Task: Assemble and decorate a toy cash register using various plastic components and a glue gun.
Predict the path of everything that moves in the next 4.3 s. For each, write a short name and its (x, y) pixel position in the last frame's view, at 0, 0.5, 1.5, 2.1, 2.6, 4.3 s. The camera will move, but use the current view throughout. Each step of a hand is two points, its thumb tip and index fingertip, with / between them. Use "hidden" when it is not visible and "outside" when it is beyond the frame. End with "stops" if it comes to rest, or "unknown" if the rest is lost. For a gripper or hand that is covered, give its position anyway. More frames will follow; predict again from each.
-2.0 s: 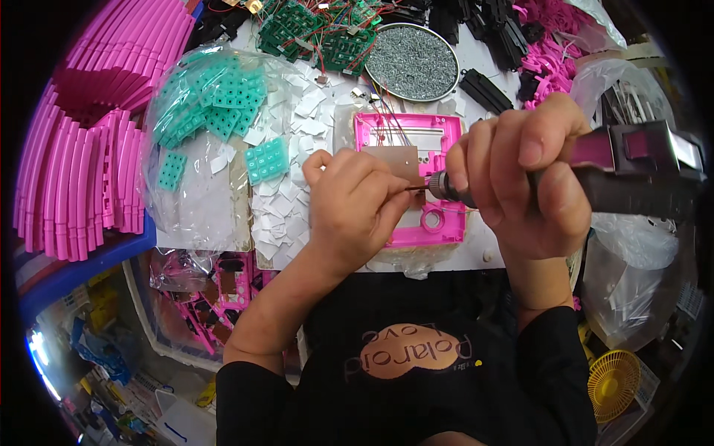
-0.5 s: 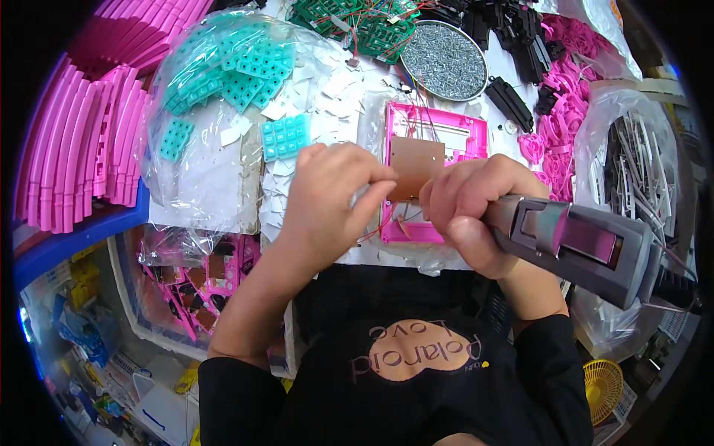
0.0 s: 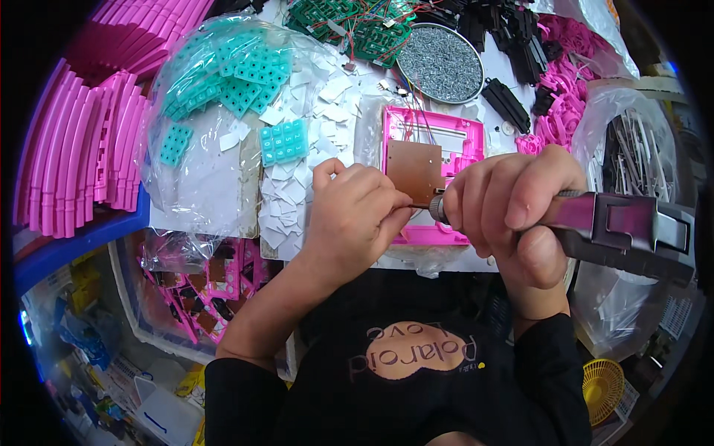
dark grey electric screwdriver: (580, 229) (571, 163) (545, 123) (528, 119) (635, 132) (635, 132)
small copper-colored wired component: (397, 227) (397, 227) (397, 227) hidden hidden (419, 201)
left hand: (403, 213)/(401, 206) (376, 234)/(382, 202) (385, 227)/(385, 206) (384, 227)/(391, 201) (392, 227)/(399, 217) (405, 211)/(406, 203)
right hand: (550, 248)/(523, 202) (508, 161)/(499, 132) (420, 128)/(423, 127) (380, 134)/(412, 129) (627, 178)/(657, 140) (425, 206)/(424, 201)

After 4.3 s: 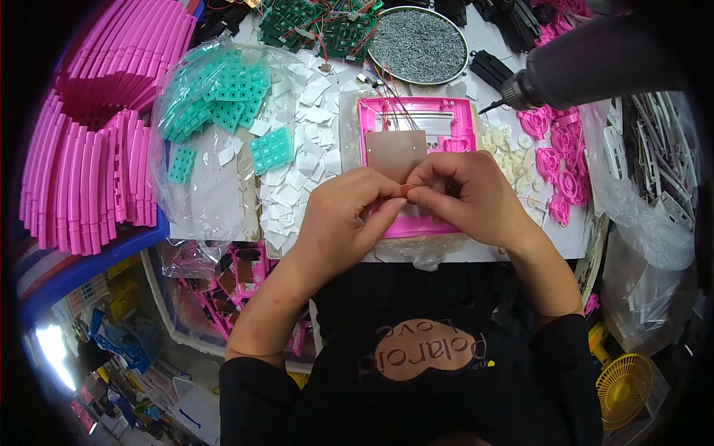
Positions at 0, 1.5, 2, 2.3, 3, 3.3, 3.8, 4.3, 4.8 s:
small copper-colored wired component: (405, 192) (401, 195) (389, 210) stops
left hand: (395, 203)/(395, 195) (393, 201)/(393, 193) (393, 194)/(394, 189) (392, 203)/(396, 192) (382, 178)/(379, 161) (357, 215)/(347, 207) (368, 192)/(368, 194) (424, 216)/(422, 209) (375, 238)/(386, 203)
right hand: (414, 196)/(415, 191) (412, 207)/(409, 186) (414, 223)/(405, 210) (413, 223)/(403, 210) (418, 234)/(400, 215) (418, 233)/(397, 198) (412, 244)/(398, 199) (459, 221)/(452, 188) (467, 234)/(466, 224)

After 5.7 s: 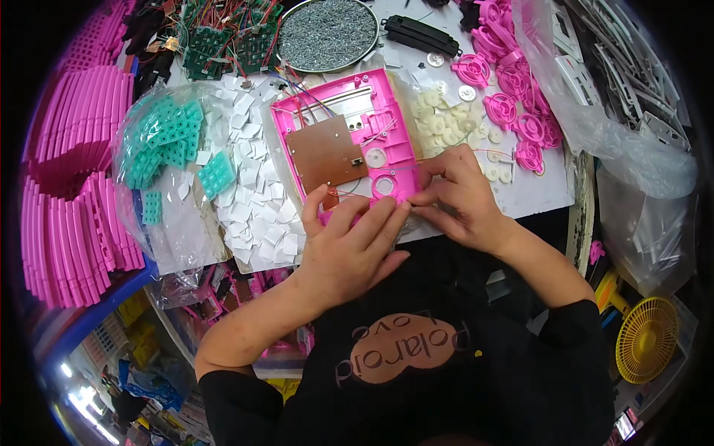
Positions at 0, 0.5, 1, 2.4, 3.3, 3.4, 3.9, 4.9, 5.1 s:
pink toy register housing with brown circuit board: (346, 145) (353, 148) (355, 158) (355, 155) (356, 159) (354, 164) (354, 160) (358, 163) (354, 158)
left hand: (392, 255)/(404, 206) (399, 250)/(408, 207) (312, 135)/(296, 128) (289, 105)/(280, 109) (340, 111)/(337, 100) (340, 112)/(336, 104) (347, 122)/(344, 116) (358, 110)/(346, 106) (350, 107)/(345, 105)
right hand: (418, 209)/(421, 198) (429, 217)/(418, 201) (329, 98)/(343, 90) (347, 101)/(353, 92) (365, 125)/(368, 118) (363, 144)/(368, 136) (381, 149)/(382, 141) (371, 124)/(369, 111) (381, 140)/(371, 127)

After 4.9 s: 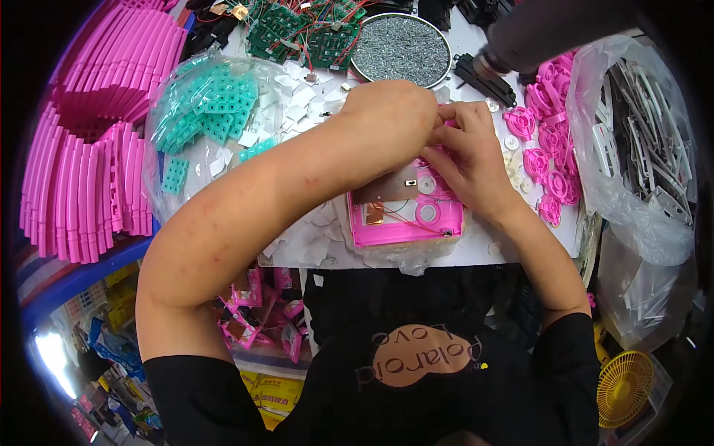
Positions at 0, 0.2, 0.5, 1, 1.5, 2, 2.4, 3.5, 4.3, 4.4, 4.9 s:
black plastic battery holder: (485, 81) (485, 81) (485, 81) (485, 81) (485, 81) (485, 81) (475, 71) (489, 75) stops
left hand: (415, 134)/(403, 128) (408, 130)/(402, 126) (408, 137)/(404, 134) (406, 91)/(396, 81) (316, 57)/(286, 55) (65, 119)/(65, 117) (287, 96)/(277, 89) (376, 137)/(375, 108) (376, 136)/(382, 134) (374, 141)/(374, 135) (378, 162)/(378, 156)
right hand: (424, 151)/(426, 139) (430, 168)/(425, 154) (439, 177)/(426, 158) (427, 183)/(418, 148) (449, 189)/(440, 170) (488, 126)/(483, 104) (484, 113)/(483, 83) (402, 129)/(390, 103) (403, 139)/(389, 116) (414, 143)/(402, 116) (413, 172)/(398, 137)

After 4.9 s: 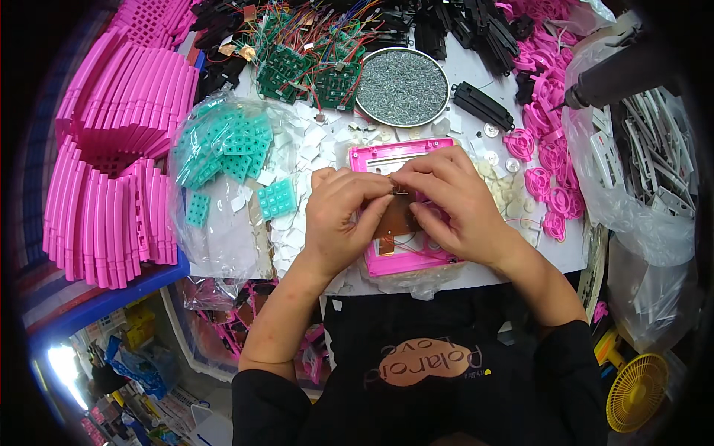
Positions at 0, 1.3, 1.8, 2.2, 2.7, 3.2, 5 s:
dark grey electric screwdriver: (630, 69) (630, 69) (630, 69) (630, 69) (630, 69) (630, 69) (603, 195)
black plastic battery holder: (483, 106) (390, 183) (397, 195) (402, 194) (400, 199) (395, 201) (421, 190)
left hand: (386, 197)/(385, 192) (362, 184)/(358, 181) (377, 177)/(374, 169) (385, 188)/(385, 179) (381, 195)/(385, 188) (383, 197)/(383, 189) (409, 206)/(414, 199)
right hand: (418, 204)/(402, 174) (430, 212)/(410, 171) (442, 213)/(425, 181) (443, 217)/(421, 180) (440, 219)/(415, 186) (434, 215)/(410, 189) (593, 214)/(568, 158)

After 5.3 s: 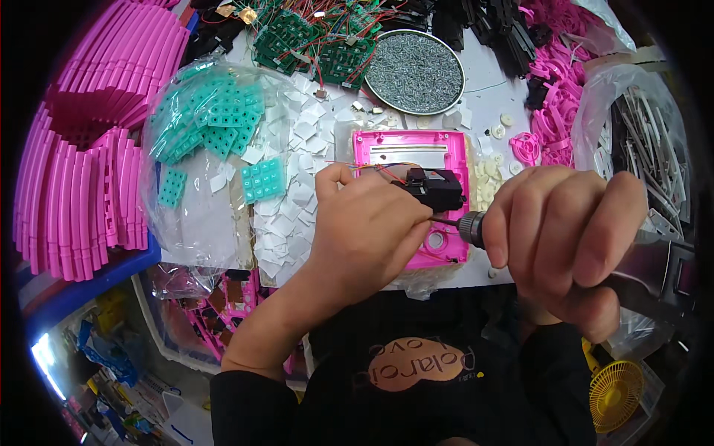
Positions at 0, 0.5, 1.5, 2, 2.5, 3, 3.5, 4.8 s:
dark grey electric screwdriver: (625, 262) (625, 238) (581, 230) (579, 234) (608, 51) (608, 51) (608, 51) (633, 137)
black plastic battery holder: (430, 190) (427, 192) (409, 195) (407, 197) (414, 172) (413, 148) stops
left hand: (419, 230)/(422, 219) (409, 182)/(396, 170) (403, 220)/(406, 177) (400, 219)/(399, 189) (400, 206)/(365, 143) (403, 208)/(385, 146) (394, 203)/(385, 149) (444, 152)/(439, 144)
right hand: (583, 356)/(593, 269) (610, 306)/(609, 228) (503, 248)/(496, 179) (403, 246)/(453, 196) (449, 199)/(443, 154) (444, 142)/(457, 110) (441, 168)/(435, 146) (594, 129)/(585, 64)

